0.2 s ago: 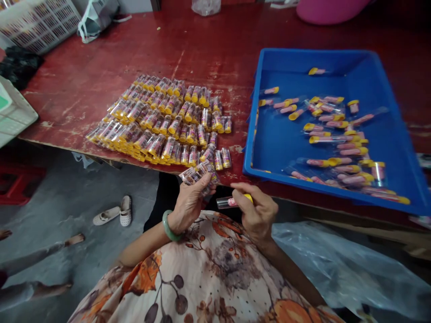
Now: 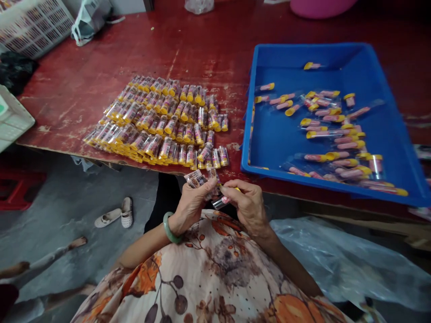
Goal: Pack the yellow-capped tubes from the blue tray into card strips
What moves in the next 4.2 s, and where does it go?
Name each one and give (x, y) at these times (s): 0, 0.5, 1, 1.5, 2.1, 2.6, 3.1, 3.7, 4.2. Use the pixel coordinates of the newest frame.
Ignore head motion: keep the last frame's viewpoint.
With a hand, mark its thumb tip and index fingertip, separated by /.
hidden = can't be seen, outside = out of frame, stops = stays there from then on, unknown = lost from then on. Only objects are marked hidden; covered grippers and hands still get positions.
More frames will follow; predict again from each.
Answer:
yellow-capped tube with pink contents: (226, 198) (246, 194) (240, 196) (237, 198) (243, 197) (235, 196) (225, 197) (226, 188) (223, 185)
left hand: (217, 177)/(212, 175) (211, 172)/(208, 172) (213, 176)/(213, 178) (212, 176)/(209, 177) (210, 173)/(209, 176) (213, 175)/(211, 177) (217, 182)/(212, 179) (229, 195)/(224, 184) (227, 190)/(223, 187)
right hand: (221, 187)/(222, 189) (244, 190)/(243, 189) (237, 198)/(243, 193) (232, 200)/(242, 195) (237, 201)/(248, 196) (231, 203)/(237, 199) (226, 212)/(226, 194) (216, 206)/(228, 175) (233, 200)/(231, 192)

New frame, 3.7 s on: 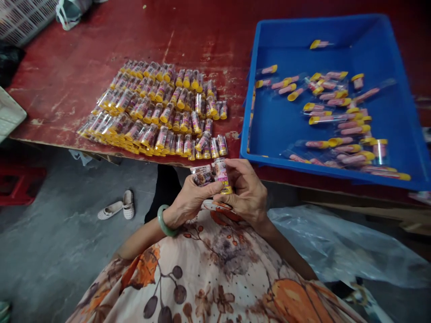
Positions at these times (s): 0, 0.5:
right hand: (213, 195)/(226, 163) (230, 188)/(228, 180)

